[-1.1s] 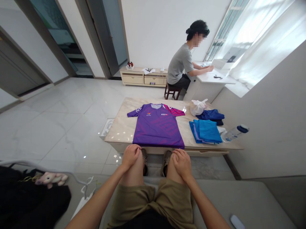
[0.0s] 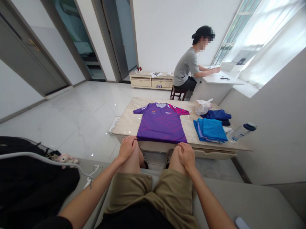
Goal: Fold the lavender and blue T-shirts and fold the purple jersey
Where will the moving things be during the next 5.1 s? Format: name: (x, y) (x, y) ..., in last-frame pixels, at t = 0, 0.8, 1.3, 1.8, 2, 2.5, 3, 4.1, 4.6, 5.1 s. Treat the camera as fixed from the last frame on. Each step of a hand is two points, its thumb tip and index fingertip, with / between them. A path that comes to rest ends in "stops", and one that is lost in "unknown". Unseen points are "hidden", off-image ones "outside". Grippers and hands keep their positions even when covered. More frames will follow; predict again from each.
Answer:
purple jersey: (162, 123) (162, 123) (162, 123) (162, 123) (160, 124) (158, 125) (159, 129) stops
left hand: (135, 141)/(138, 139) (128, 140)/(130, 139) (134, 132)/(133, 134) (145, 127)/(146, 123) (146, 128)/(148, 125) (146, 125)/(146, 126) (149, 127)/(148, 129) (146, 127)/(145, 122) (148, 130)/(148, 124) (143, 129)/(142, 123)
right hand: (181, 147)/(178, 144) (181, 146)/(178, 146) (171, 136)/(172, 137) (168, 126)/(169, 124) (169, 128)/(170, 127) (172, 125)/(172, 128) (170, 127)/(172, 128) (188, 129)/(193, 129) (191, 122)/(192, 123) (181, 115)/(183, 118)

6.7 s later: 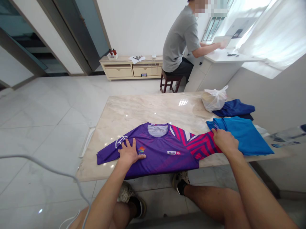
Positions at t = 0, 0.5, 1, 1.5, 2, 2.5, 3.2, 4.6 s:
purple jersey: (159, 150) (154, 152) (154, 151) (156, 147) (154, 148) stops
left hand: (144, 158)/(134, 138) (143, 159)/(132, 138) (144, 157)/(131, 137) (145, 149)/(131, 132) (115, 144)/(108, 139) (109, 138)/(106, 139) (108, 125)/(110, 131) (111, 135)/(113, 136)

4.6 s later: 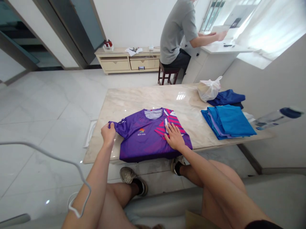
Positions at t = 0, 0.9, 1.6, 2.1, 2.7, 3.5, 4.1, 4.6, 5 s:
purple jersey: (153, 135) (154, 135) (154, 137) (157, 113) (158, 118) (155, 122) (154, 126) (152, 127) (157, 131)
left hand: (113, 123)/(115, 125) (145, 133)/(143, 127) (141, 116)/(136, 118) unknown
right hand: (165, 134)/(165, 125) (167, 131)/(165, 127) (168, 115)/(173, 115) (172, 73)/(174, 74) (186, 124)/(182, 123) (176, 138)/(173, 135) (184, 123)/(183, 126) (187, 125)/(187, 127) (181, 123)/(184, 130)

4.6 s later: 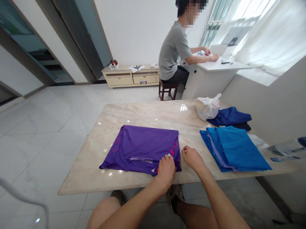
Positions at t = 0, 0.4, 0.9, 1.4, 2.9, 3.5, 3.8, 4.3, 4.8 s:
purple jersey: (145, 148) (150, 154) (138, 156) (135, 155) (140, 163) (138, 162) (133, 144) (132, 158) (143, 154)
left hand: (173, 167)/(171, 159) (179, 168)/(179, 170) (152, 153)/(154, 154) (135, 157)/(136, 159) unknown
right hand: (184, 150)/(184, 152) (177, 146)/(180, 154) (159, 135)/(159, 136) (143, 135)/(143, 137) (155, 157)/(158, 160) (153, 150)/(157, 154) (150, 137)/(153, 139) (149, 133)/(153, 134) (161, 143)/(162, 142)

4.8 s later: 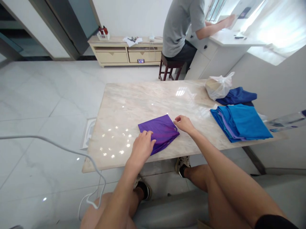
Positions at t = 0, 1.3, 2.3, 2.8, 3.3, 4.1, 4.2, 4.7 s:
purple jersey: (160, 132) (156, 135) (172, 135) outside (284, 150) (247, 117) (247, 117) (233, 108)
left hand: (154, 140)/(153, 135) (149, 144)/(148, 143) (155, 132)/(156, 131) (165, 132)/(162, 130) (164, 129)/(160, 128) (169, 132)/(166, 131) (170, 131)/(167, 131) (160, 131)/(160, 129)
right hand: (175, 122)/(175, 121) (168, 129)/(170, 128) (182, 127)/(182, 130) outside unknown

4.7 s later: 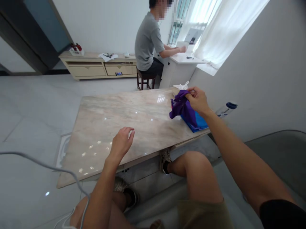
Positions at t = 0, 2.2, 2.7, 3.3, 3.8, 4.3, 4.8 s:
purple jersey: (183, 107) (127, 129) (130, 122) (141, 138) (147, 133) (143, 135) (140, 134)
right hand: (188, 92)/(190, 91) (139, 134)/(140, 131) (156, 108)/(155, 111) (163, 99)/(163, 106) (164, 102)/(165, 102) (161, 104)/(162, 105) (164, 102)/(164, 100)

